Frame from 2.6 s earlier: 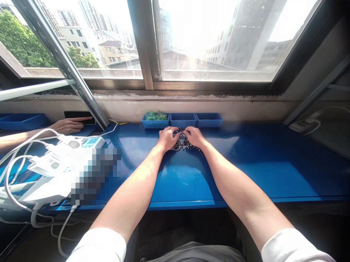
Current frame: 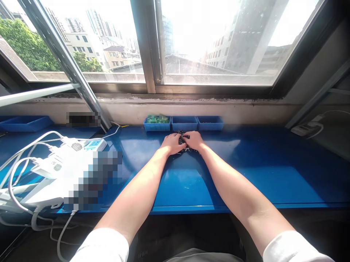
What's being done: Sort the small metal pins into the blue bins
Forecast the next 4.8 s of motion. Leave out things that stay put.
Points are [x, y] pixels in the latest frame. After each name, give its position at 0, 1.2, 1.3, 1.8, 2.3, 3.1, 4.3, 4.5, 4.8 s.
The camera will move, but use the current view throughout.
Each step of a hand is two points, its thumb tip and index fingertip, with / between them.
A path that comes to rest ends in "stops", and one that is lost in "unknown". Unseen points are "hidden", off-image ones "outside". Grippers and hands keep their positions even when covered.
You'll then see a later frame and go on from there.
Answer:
left hand: [186, 143]/[182, 136] [178, 133]/[181, 133] [177, 133]/[180, 134] [175, 131]/[177, 133] [176, 130]/[176, 130] [175, 136]/[174, 136] [183, 139]/[179, 137] [182, 138]/[179, 135] [180, 135]/[182, 135]
right hand: [183, 137]/[181, 137] [183, 133]/[184, 140] [183, 132]/[184, 140] [184, 131]/[183, 132] [186, 129]/[183, 129] [195, 131]/[201, 120] [185, 137]/[184, 139] [185, 135]/[183, 137] [183, 132]/[183, 136]

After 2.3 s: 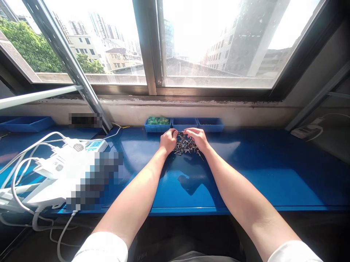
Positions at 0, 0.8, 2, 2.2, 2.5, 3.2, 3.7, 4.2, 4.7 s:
small metal pin: hidden hidden hidden hidden [182, 135] [183, 133] [182, 134] [194, 122] hidden
left hand: [177, 131]/[177, 131] [176, 137]/[175, 137] [183, 141]/[180, 138] [182, 139]/[179, 137] [180, 136]/[183, 136] [177, 135]/[181, 136] [177, 135]/[180, 137] [176, 134]/[176, 133] [177, 137]/[176, 135]
right hand: [187, 131]/[184, 131] [195, 132]/[201, 121] [185, 138]/[185, 140] [185, 137]/[184, 139] [184, 134]/[183, 138] [186, 130]/[185, 139] [186, 131]/[183, 136] [195, 127]/[195, 124] [198, 132]/[205, 121]

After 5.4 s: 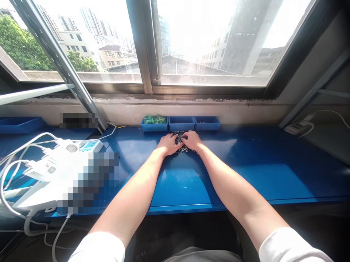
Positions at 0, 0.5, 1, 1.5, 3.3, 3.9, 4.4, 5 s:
left hand: [183, 143]/[178, 136] [183, 142]/[178, 137] [180, 135]/[180, 131] [176, 134]/[179, 135] [170, 134]/[171, 132] [174, 137]/[174, 137] [174, 136]/[174, 138] [173, 134]/[173, 138]
right hand: [182, 138]/[182, 138] [185, 135]/[184, 137] [182, 131]/[182, 132] [181, 133]/[182, 135] unknown

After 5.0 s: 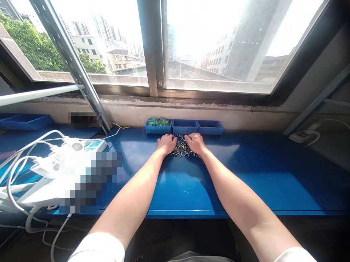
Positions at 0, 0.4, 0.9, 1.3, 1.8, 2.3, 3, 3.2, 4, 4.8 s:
small metal pin: hidden [185, 140] [183, 135] [183, 136] [183, 133] hidden hidden hidden hidden hidden
left hand: [176, 137]/[175, 140] [177, 137]/[176, 141] [180, 138]/[181, 134] [179, 136]/[182, 136] [177, 136]/[175, 129] [173, 137]/[171, 132] [185, 148]/[179, 135] [186, 157]/[181, 137] [187, 154]/[181, 138] [180, 137]/[182, 138]
right hand: [186, 136]/[185, 141] [185, 139]/[185, 141] [188, 133]/[186, 139] [187, 131]/[187, 141] [192, 128]/[187, 132] [199, 129]/[202, 125] [198, 134]/[197, 131] [190, 138]/[190, 138] [186, 139]/[185, 142] [187, 131]/[187, 141]

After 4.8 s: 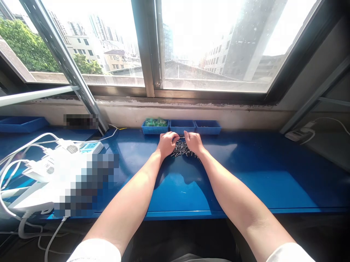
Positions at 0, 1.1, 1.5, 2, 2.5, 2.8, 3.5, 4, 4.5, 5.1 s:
small metal pin: [182, 136] [180, 135] [194, 124] hidden hidden hidden hidden hidden hidden hidden
left hand: [178, 137]/[180, 138] [175, 135]/[176, 135] [169, 136]/[170, 133] [171, 138]/[171, 136] [172, 138]/[171, 136] [175, 139]/[174, 139] [176, 137]/[177, 138] [180, 135]/[179, 137] [178, 139]/[178, 138] [170, 137]/[169, 135]
right hand: [184, 131]/[185, 141] [185, 132]/[183, 138] [192, 131]/[195, 126] [193, 133]/[197, 126] [182, 140]/[182, 138] [179, 143]/[179, 143] [179, 141]/[180, 134] [178, 140]/[176, 132] [180, 142]/[176, 136] [195, 133]/[199, 123]

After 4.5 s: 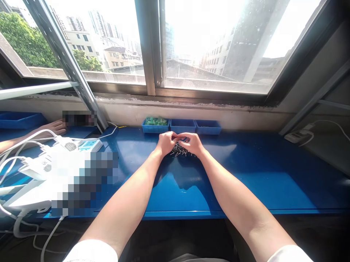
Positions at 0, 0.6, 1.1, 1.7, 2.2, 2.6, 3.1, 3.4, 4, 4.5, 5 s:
left hand: [179, 138]/[178, 137] [170, 136]/[169, 135] [172, 138]/[171, 137] [173, 140]/[172, 138] [176, 139]/[173, 138] [180, 143]/[177, 140] [181, 142]/[177, 141] [181, 143]/[178, 141] [182, 143]/[178, 141] [179, 139]/[181, 138] [174, 138]/[178, 140]
right hand: [181, 142]/[177, 136] [196, 133]/[200, 123] [196, 134]/[200, 124] [189, 137]/[191, 124] [187, 136]/[188, 130] [182, 142]/[182, 141] [182, 141]/[181, 140] [182, 141]/[182, 140] [182, 140]/[182, 144] [184, 133]/[183, 139] [181, 134]/[180, 141]

